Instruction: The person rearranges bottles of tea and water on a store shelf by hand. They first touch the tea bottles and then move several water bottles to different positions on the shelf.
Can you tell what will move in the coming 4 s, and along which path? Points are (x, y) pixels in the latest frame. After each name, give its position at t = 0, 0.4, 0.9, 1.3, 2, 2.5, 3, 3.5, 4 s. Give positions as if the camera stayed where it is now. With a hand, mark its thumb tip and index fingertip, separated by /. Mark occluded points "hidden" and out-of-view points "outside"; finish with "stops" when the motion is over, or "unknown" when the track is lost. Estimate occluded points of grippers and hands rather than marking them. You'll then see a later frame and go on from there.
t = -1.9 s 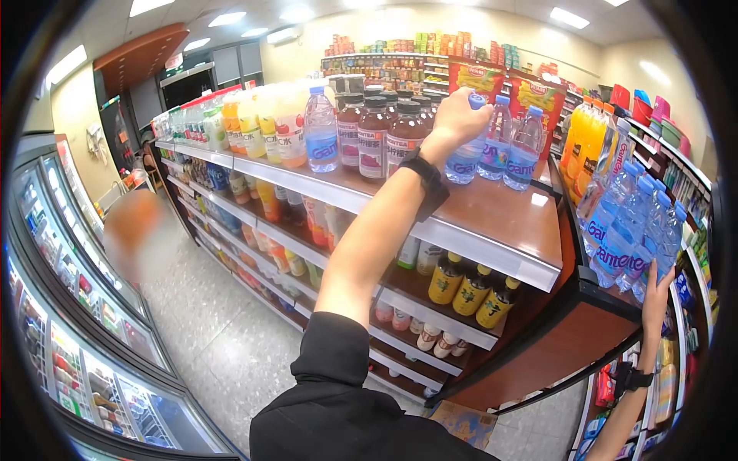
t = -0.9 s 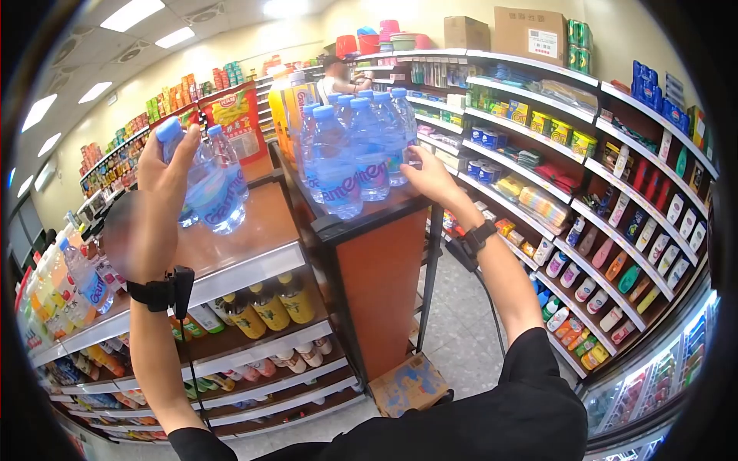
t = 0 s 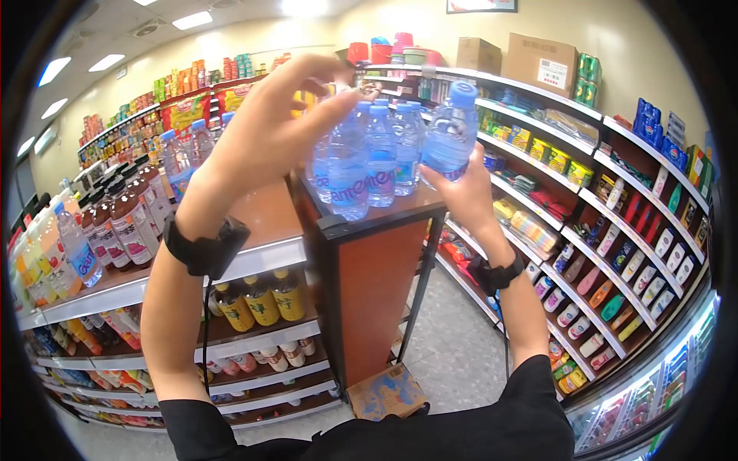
blue-capped Ganten water bottle: (450, 134) (435, 155) (431, 156) (433, 155) (433, 157) (433, 155) (432, 156) stops
blue-capped Ganten water bottle: (179, 166) (179, 166) (191, 177) (187, 176) (179, 173) (179, 196) (189, 195) (203, 192) (203, 189)
left hand: (349, 102)/(341, 73) (220, 128)/(207, 121) (195, 139)/(180, 120) (182, 140)/(171, 126) (184, 139)/(168, 143) (192, 137)/(174, 150) (194, 141)/(188, 150) (195, 142)/(193, 147) (211, 192)/(186, 165)
right hand: (423, 168)/(454, 139) (419, 176)/(442, 160) (416, 179)/(442, 164) (417, 179)/(441, 167) (417, 178)/(443, 166) (419, 179)/(445, 165) (420, 178)/(439, 166) (416, 177)/(436, 166) (416, 186)/(425, 169)

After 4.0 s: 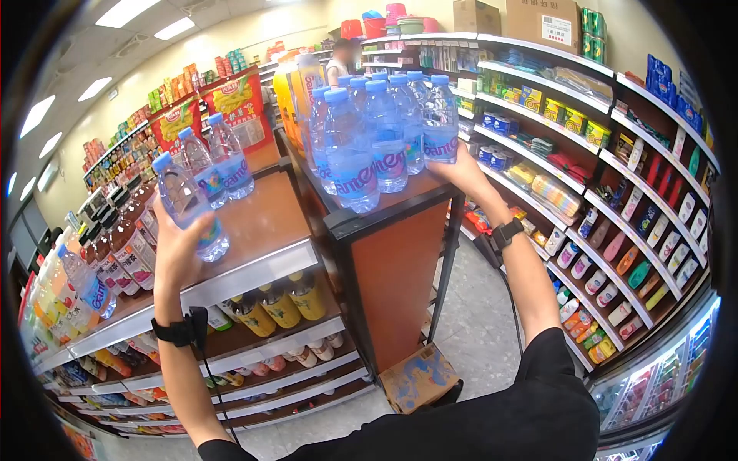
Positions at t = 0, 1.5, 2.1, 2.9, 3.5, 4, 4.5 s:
blue-capped Ganten water bottle: (190, 209) (447, 121) (449, 115) (426, 139) stops
Ganten water bottle with colorful label: (203, 168) (203, 168) (203, 168) (203, 168) (205, 173) (200, 178) (161, 191)
left hand: (203, 206)/(174, 182) (459, 154)/(423, 101) (457, 151)/(432, 82) (294, 90)/(263, 56) (208, 135)/(179, 124) (207, 153)/(188, 151) (167, 154)/(157, 149)
right hand: (430, 164)/(438, 144) (448, 156)/(455, 150) (450, 149)/(454, 148) (462, 157)/(461, 143) (464, 162)/(464, 149) stops

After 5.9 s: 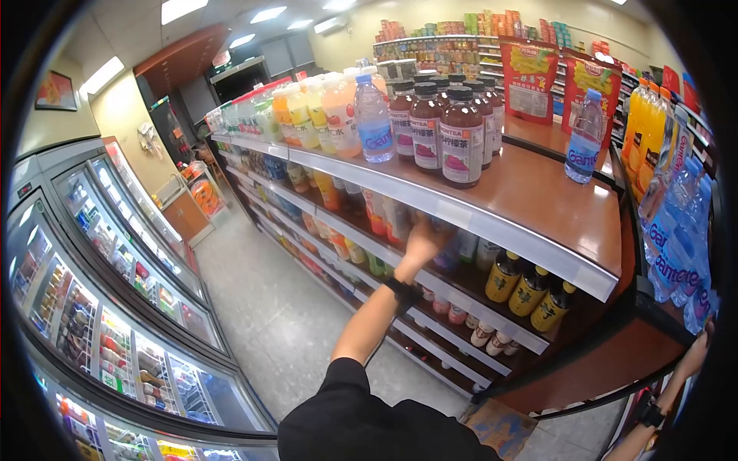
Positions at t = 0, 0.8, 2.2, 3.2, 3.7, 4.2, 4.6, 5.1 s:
blue-capped Ganten water bottle: (586, 137) (586, 137) (544, 129) (610, 151) stops
left hand: (453, 227)/(433, 210) (469, 287)/(461, 269) (565, 112)/(548, 103) (630, 138)/(606, 112) (634, 145)/(603, 115) (648, 154)/(633, 117) (462, 288)/(475, 261) (458, 249)/(440, 224)

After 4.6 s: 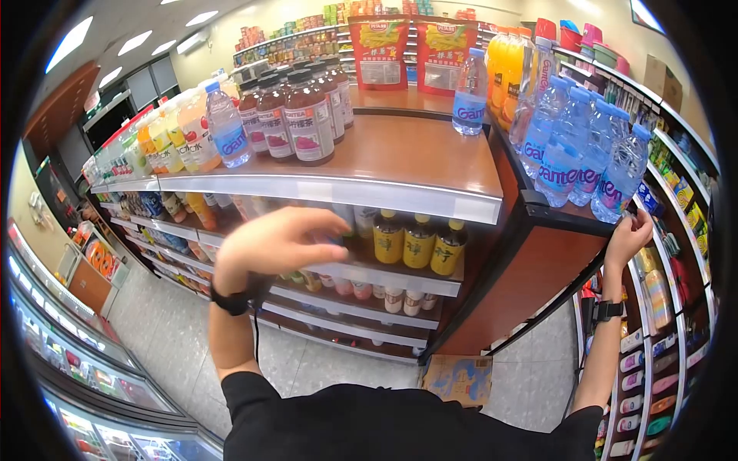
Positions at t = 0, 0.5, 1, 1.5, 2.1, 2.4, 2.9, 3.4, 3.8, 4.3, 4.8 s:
Ganten water bottle with colorful label: (323, 224) (318, 221) (282, 247) (443, 89) (435, 89) (434, 89) (438, 88) stops
left hand: (338, 255)/(344, 226) (336, 226)/(313, 209) (308, 252)/(252, 222) (471, 101)/(449, 91) (455, 96)/(438, 95) (453, 93)/(437, 91) (454, 96)/(439, 98) (473, 129)/(457, 123) (495, 150)/(491, 124) (268, 143)/(260, 133) (236, 114)/(205, 113)
right hand: (630, 217)/(638, 209) (616, 225)/(622, 219) stops

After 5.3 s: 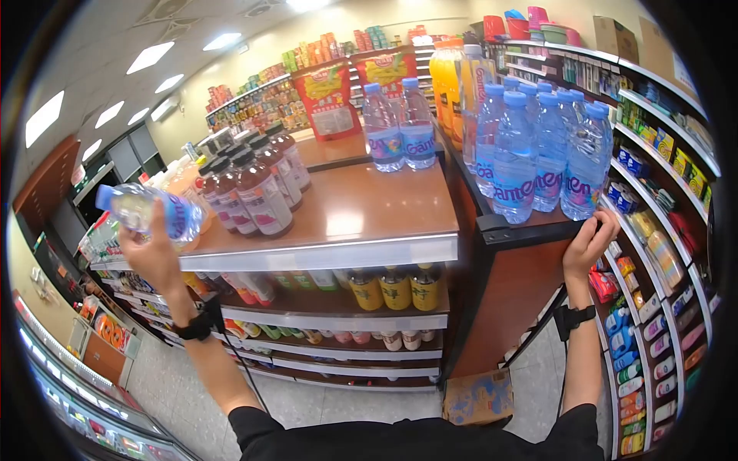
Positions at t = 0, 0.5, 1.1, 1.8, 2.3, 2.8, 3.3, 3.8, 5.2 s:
blue-capped Ganten water bottle: (153, 212) (340, 117) (344, 139) (351, 135) (350, 136) (339, 128) stops
blue-capped Ganten water bottle: (514, 159) (514, 159) (514, 159) (514, 159) (514, 159) (514, 159) (514, 159) (514, 159) (352, 125)
left hand: (157, 199)/(136, 205) (352, 98)/(334, 107) (356, 129)/(336, 130) (360, 131)/(347, 127) (366, 137)/(349, 134) (361, 345)/(361, 323) (322, 295)/(316, 304) (321, 299)/(319, 302) (321, 301)/(320, 304)
right hand: (593, 218)/(595, 212) (592, 217)/(596, 211) (591, 218)/(595, 213) (593, 218)/(596, 212) (593, 218)/(595, 213) (594, 216)/(597, 211) (595, 219)/(597, 214) (529, 161)/(548, 132) (317, 117)/(357, 79)

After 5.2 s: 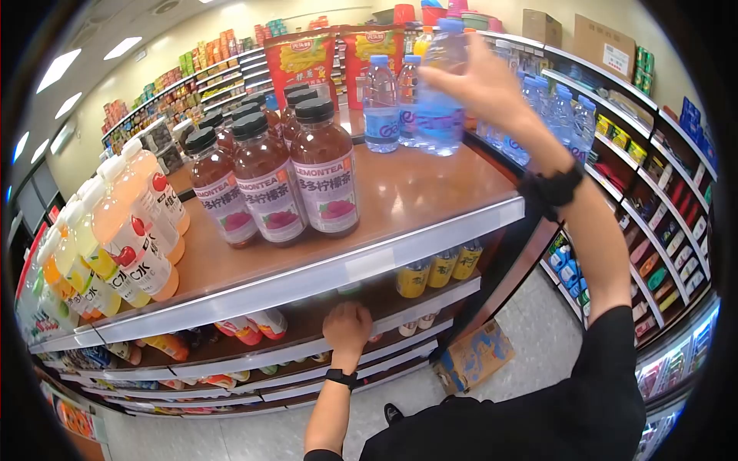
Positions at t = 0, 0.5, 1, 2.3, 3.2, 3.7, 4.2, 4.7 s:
blue-capped Ganten water bottle: (441, 92) (362, 125) (366, 120) (345, 107) (352, 110) stops
blue-capped Ganten water bottle: (519, 144) (519, 144) (519, 144) (519, 144) (526, 125) (525, 128) (513, 126) (475, 113)
right hand: (426, 74)/(458, 48) (339, 117)/(376, 81) (377, 192)/(364, 168) (349, 171)/(334, 142) (510, 90)/(511, 67) (519, 107)/(519, 74) (511, 127)/(508, 92) (467, 89)/(470, 42)

